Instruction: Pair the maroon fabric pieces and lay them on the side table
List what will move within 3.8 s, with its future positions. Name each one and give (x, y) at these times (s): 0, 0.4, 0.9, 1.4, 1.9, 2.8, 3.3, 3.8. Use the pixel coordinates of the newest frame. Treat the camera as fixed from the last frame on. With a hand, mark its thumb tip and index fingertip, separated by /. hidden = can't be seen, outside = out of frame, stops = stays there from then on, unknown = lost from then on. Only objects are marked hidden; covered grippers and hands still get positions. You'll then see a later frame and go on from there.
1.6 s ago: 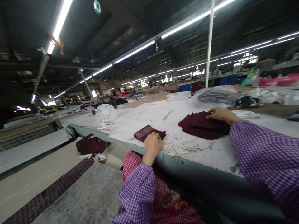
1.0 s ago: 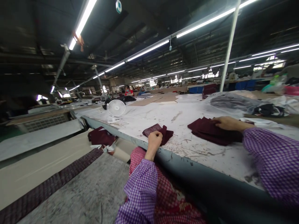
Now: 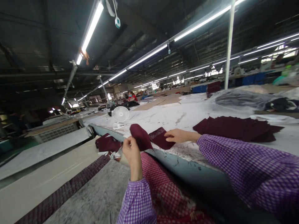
maroon fabric piece: (141, 137) (166, 142) (195, 156) (200, 160) (201, 160) (201, 161) (199, 160) (198, 161)
left hand: (132, 139)/(136, 138) (151, 138)/(153, 139) (178, 139)/(181, 142) (194, 143)/(197, 142) (194, 144)/(197, 143) (194, 144)/(200, 144) (182, 147)/(185, 147) (180, 147)/(182, 148)
right hand: (166, 140)/(165, 138) (177, 131)/(183, 155) (193, 147)/(188, 143) (202, 139)/(201, 141) (202, 140)/(201, 143) (202, 139)/(198, 142) (203, 144)/(197, 148) (197, 145)/(183, 147)

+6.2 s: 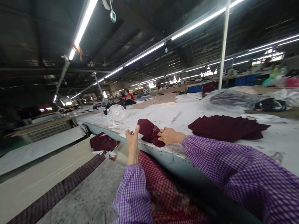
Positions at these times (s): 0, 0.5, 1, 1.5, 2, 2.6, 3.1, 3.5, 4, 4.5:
maroon fabric piece: (149, 130) (148, 132) (155, 137) (154, 136) (157, 139) (163, 145) (186, 161) (193, 159) stops
left hand: (136, 126)/(130, 128) (141, 127)/(141, 127) (142, 126)/(141, 126) (154, 142)/(154, 141) (153, 142)/(153, 141) (156, 135)/(161, 134) (180, 144)/(182, 144) (184, 144)/(187, 141) stops

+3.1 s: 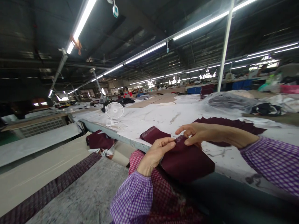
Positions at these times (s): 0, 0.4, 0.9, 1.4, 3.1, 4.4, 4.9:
left hand: (179, 144)/(181, 144) (182, 145)/(185, 141) (183, 144)/(185, 140) (183, 143)/(185, 140) (173, 146)/(175, 145) (163, 144)/(165, 145) (165, 144)/(163, 140)
right hand: (184, 144)/(175, 137) (193, 144)/(188, 142) (195, 139)/(192, 142) (194, 140)/(193, 143) unknown

